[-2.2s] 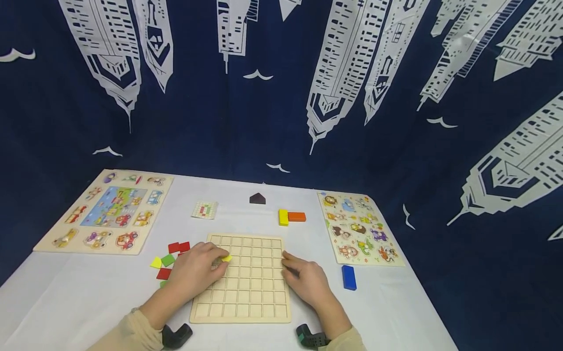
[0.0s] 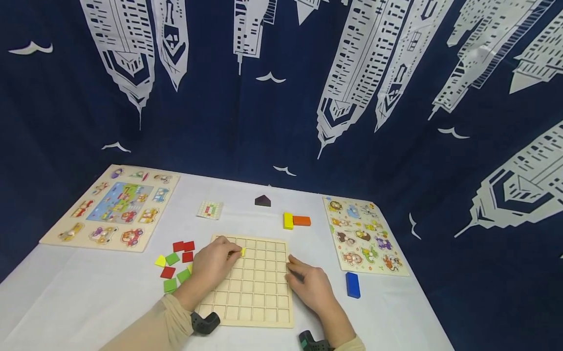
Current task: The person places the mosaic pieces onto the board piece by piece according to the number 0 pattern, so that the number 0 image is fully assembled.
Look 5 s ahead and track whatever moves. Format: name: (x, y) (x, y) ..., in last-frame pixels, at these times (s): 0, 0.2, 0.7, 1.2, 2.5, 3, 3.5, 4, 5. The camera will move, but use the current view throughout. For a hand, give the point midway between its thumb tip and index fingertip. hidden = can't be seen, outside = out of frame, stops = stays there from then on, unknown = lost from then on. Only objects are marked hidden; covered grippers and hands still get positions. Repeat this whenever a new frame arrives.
green square mosaic piece: (172, 258) (172, 258) (172, 258) (172, 258) (173, 258) (174, 257) (177, 258) (190, 259) (249, 254)
left hand: (247, 253) (247, 254) (247, 255) (237, 248) (180, 262) (177, 264) (180, 263) (195, 262) (253, 256)

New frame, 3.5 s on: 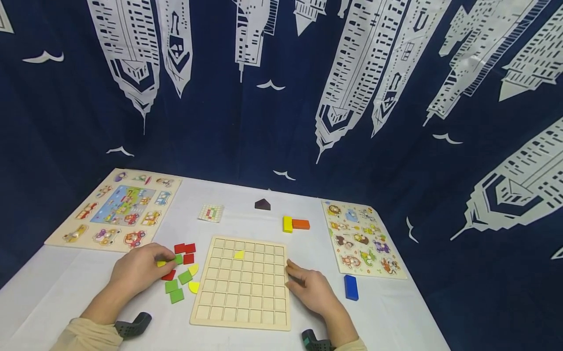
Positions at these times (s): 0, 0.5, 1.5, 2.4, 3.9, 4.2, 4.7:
green square mosaic piece: (179, 259) (191, 260) (248, 256) stops
left hand: (182, 264) (196, 263) (253, 258) (246, 248) (169, 265) stops

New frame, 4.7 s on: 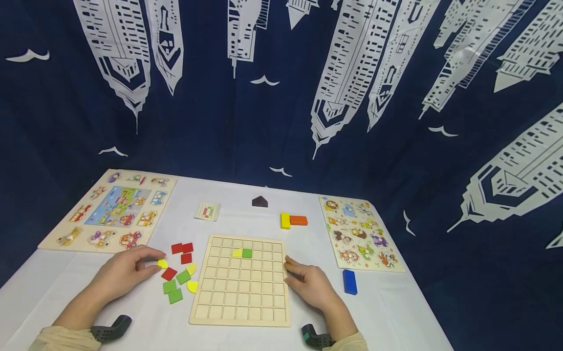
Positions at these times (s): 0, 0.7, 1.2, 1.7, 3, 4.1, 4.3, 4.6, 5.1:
yellow quarter-circle mosaic piece: (163, 263) (200, 259) (250, 252) (260, 254) stops
red square mosaic piece: (177, 248) (177, 248) (177, 248) (177, 248) (177, 248) (175, 246) (181, 243) (217, 261) (233, 267)
left hand: (169, 265) (206, 258) (254, 255) (263, 256) (175, 238) (181, 246) (189, 246) (222, 263) (238, 271)

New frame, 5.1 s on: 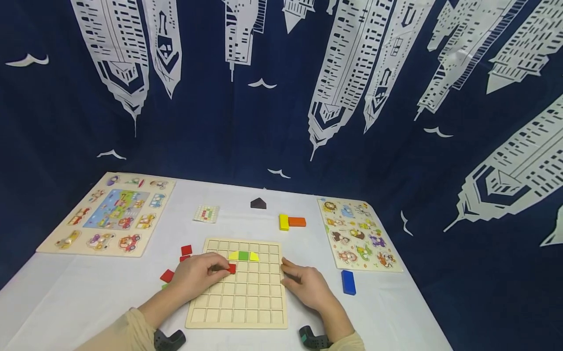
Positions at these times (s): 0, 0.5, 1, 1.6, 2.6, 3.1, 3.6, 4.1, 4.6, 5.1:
red square mosaic piece: (186, 250) (186, 250) (186, 250) (186, 250) (187, 248) (191, 250) (218, 266) (231, 280) stops
left hand: (236, 272) (235, 276) (235, 272) (186, 248) (192, 250) (196, 249) (224, 267) (236, 283) stops

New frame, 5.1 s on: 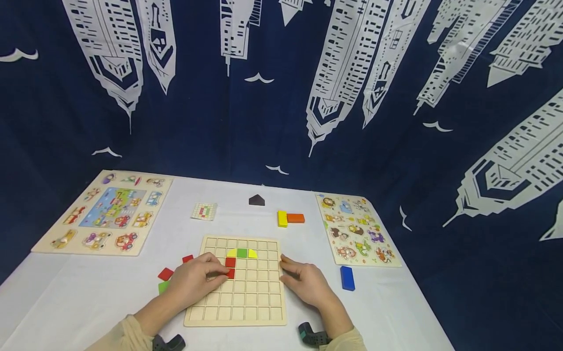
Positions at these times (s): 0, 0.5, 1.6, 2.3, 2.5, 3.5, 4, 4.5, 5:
red square mosaic piece: (187, 258) (187, 258) (189, 258) (199, 253) (211, 265) (228, 283) stops
yellow quarter-circle mosaic piece: (190, 269) (190, 269) (190, 269) (190, 269) (190, 269) (190, 269) (190, 269) (191, 267) (183, 259)
left hand: (235, 277) (196, 248) (195, 258) (204, 258) (217, 269) (233, 289) (202, 256) (197, 267) (192, 260)

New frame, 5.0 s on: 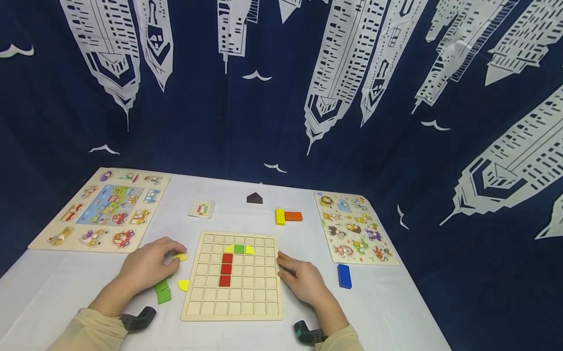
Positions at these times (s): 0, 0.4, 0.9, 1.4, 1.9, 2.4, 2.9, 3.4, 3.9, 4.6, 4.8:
yellow quarter-circle mosaic piece: (180, 256) (178, 257) (180, 256) (197, 265) (220, 291) (224, 295) (226, 293) (225, 289) stops
red square mosaic piece: (159, 269) (159, 269) (159, 269) (159, 269) (159, 269) (159, 269) (159, 269) (159, 269) (159, 269) (165, 255) (166, 254)
left hand: (189, 257) (193, 257) (189, 257) (206, 268) (230, 296) (232, 299) (230, 297) (228, 291) (170, 263) (172, 257) (174, 255)

